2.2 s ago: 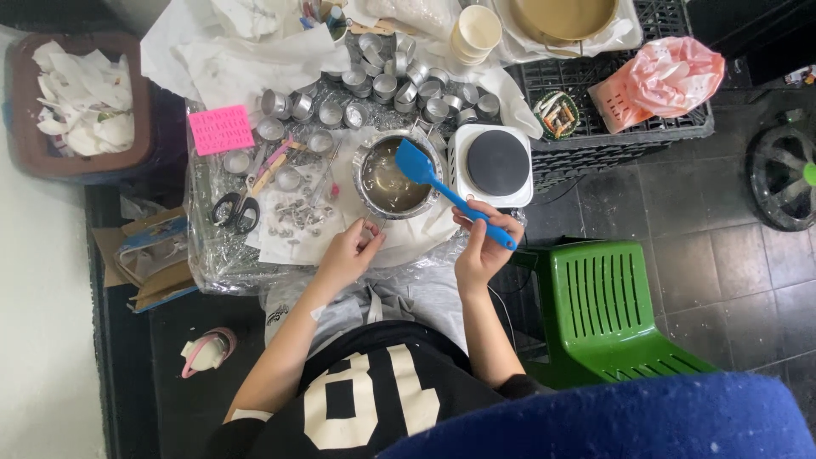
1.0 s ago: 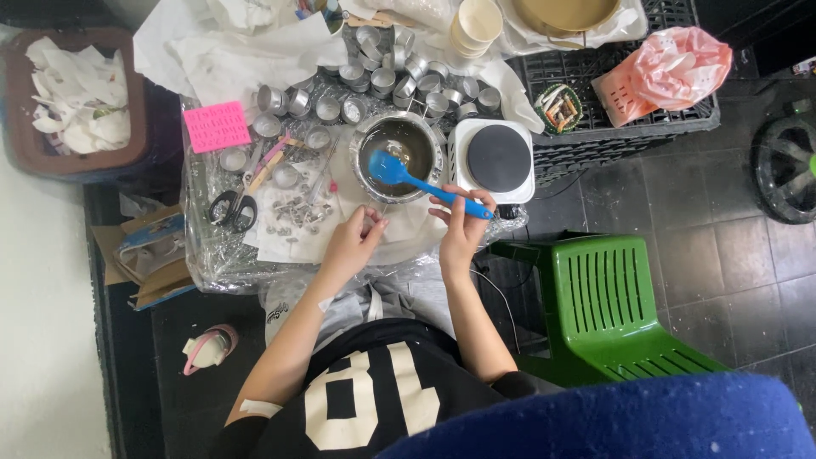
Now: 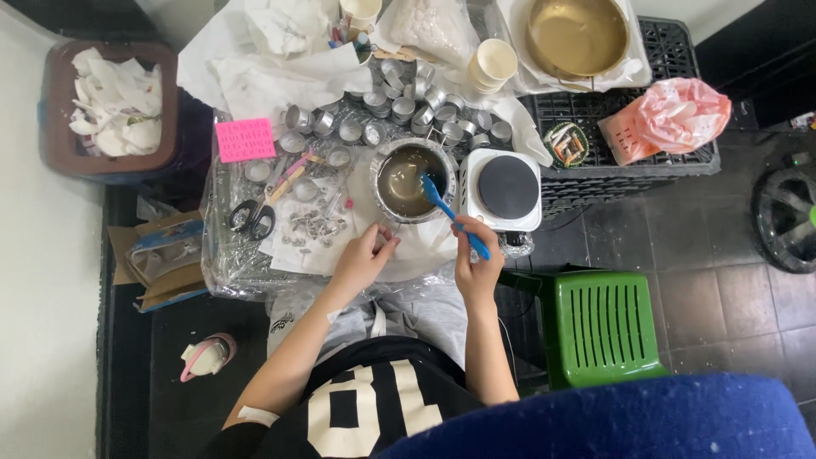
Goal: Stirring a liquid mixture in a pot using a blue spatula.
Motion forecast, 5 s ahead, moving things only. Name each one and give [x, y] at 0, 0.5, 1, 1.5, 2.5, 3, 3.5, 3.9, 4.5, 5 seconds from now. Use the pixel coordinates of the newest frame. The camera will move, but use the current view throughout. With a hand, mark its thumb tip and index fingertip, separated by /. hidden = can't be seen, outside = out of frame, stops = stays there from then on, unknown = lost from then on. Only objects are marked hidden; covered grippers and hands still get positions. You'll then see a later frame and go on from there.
blue spatula: [453, 215] [438, 211] [477, 204] [476, 213] [452, 200] [484, 208] [459, 213] [437, 219] [473, 206] [467, 209]
right hand: [462, 233]/[468, 228] [472, 229]/[472, 225] [506, 238]/[514, 232] [497, 254]/[508, 248] [490, 222]/[490, 218] [508, 244]/[517, 238] [467, 232]/[470, 228] [459, 232]/[462, 229] [494, 235]/[503, 233] [481, 235]/[487, 233]

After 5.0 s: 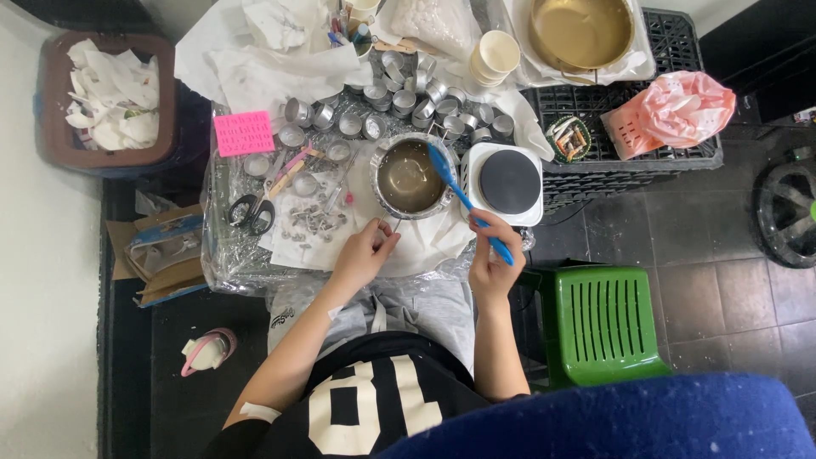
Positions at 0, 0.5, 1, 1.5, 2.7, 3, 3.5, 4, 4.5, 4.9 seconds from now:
blue spatula: [468, 204] [428, 187] [454, 212] [455, 187] [425, 198] [438, 197] [431, 200] [423, 205] [429, 210] [436, 195]
small steel pot with wire handle: [412, 176] [412, 177] [412, 177] [412, 176] [400, 176] stops
left hand: [398, 237]/[387, 237] [397, 238]/[388, 238] [397, 239]/[387, 238] [396, 239]/[384, 242] [376, 241]/[365, 212] [375, 241]/[363, 217] [385, 250]/[374, 229] [382, 246]/[370, 224] [383, 246]/[371, 219] [381, 245]/[367, 215]
right hand: [482, 230]/[488, 228] [451, 208]/[442, 203] [472, 217]/[469, 215] [478, 199]/[467, 194] [450, 208]/[445, 204] [455, 206]/[453, 198] [449, 208]/[444, 198] [434, 217]/[434, 209] [444, 216]/[441, 214] [448, 204]/[446, 203]

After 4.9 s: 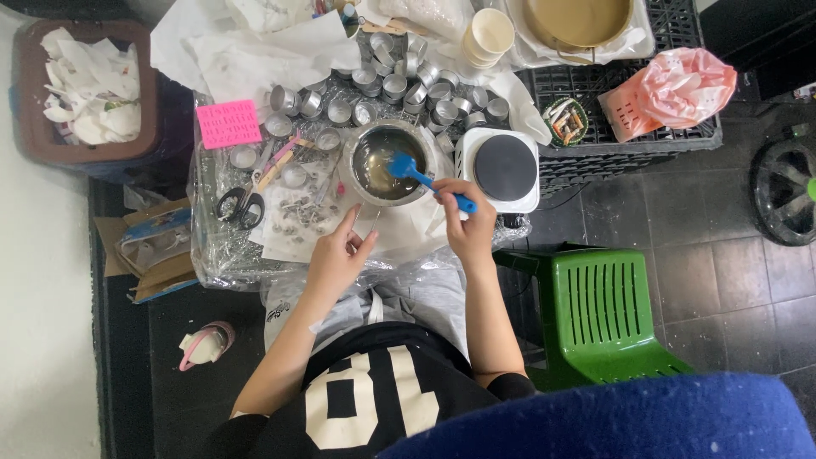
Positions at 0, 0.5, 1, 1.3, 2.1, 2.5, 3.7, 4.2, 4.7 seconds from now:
blue spatula: [431, 184] [431, 183] [448, 181] [444, 187] [459, 185] [444, 189] [456, 189] [443, 196] [434, 188]
right hand: [443, 193]/[441, 192] [459, 197]/[456, 193] [469, 213]/[472, 208] [460, 205]/[462, 202] [495, 216]/[499, 208] [460, 221]/[466, 219] [484, 228]/[487, 222] [458, 212]/[459, 208] [473, 202]/[470, 198]

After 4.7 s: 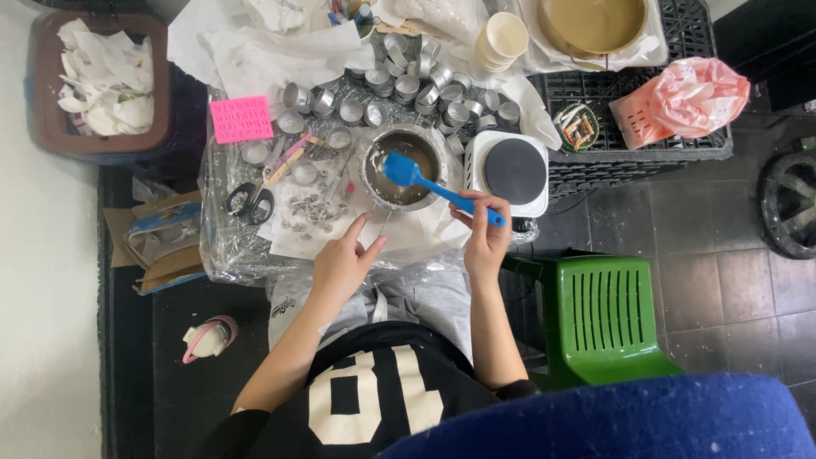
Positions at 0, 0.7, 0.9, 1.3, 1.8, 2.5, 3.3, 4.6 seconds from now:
blue spatula: [441, 191] [458, 196] [449, 198] [431, 202] [461, 188] [453, 193] [441, 189] [426, 190]
right hand: [480, 205]/[476, 202] [480, 223]/[477, 218] [463, 218]/[462, 213] [461, 211]/[457, 208] [493, 216]/[491, 208] [470, 217]/[470, 212] [476, 212]/[475, 206] [448, 200]/[446, 195]

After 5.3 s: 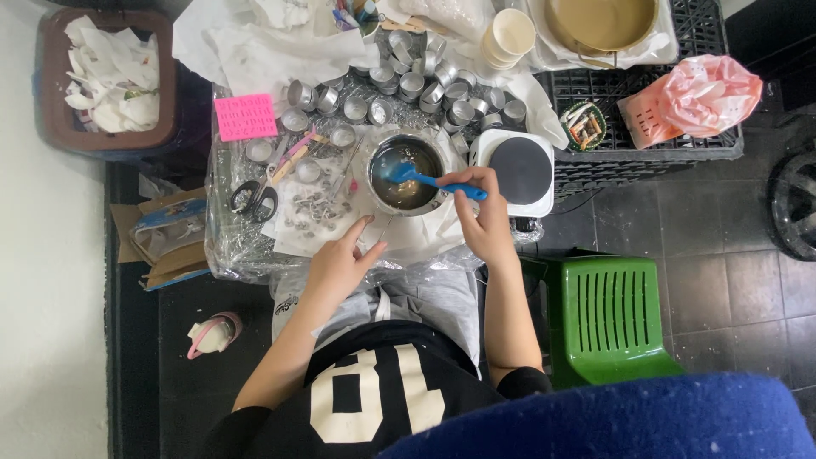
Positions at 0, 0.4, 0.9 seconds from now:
blue spatula: [436, 182] [451, 193] [445, 196]
left hand: [385, 247]/[371, 217] [382, 248]/[372, 243] [389, 253]/[379, 248]
right hand: [459, 190]/[464, 178] [474, 199]/[479, 183] [471, 200]/[476, 190]

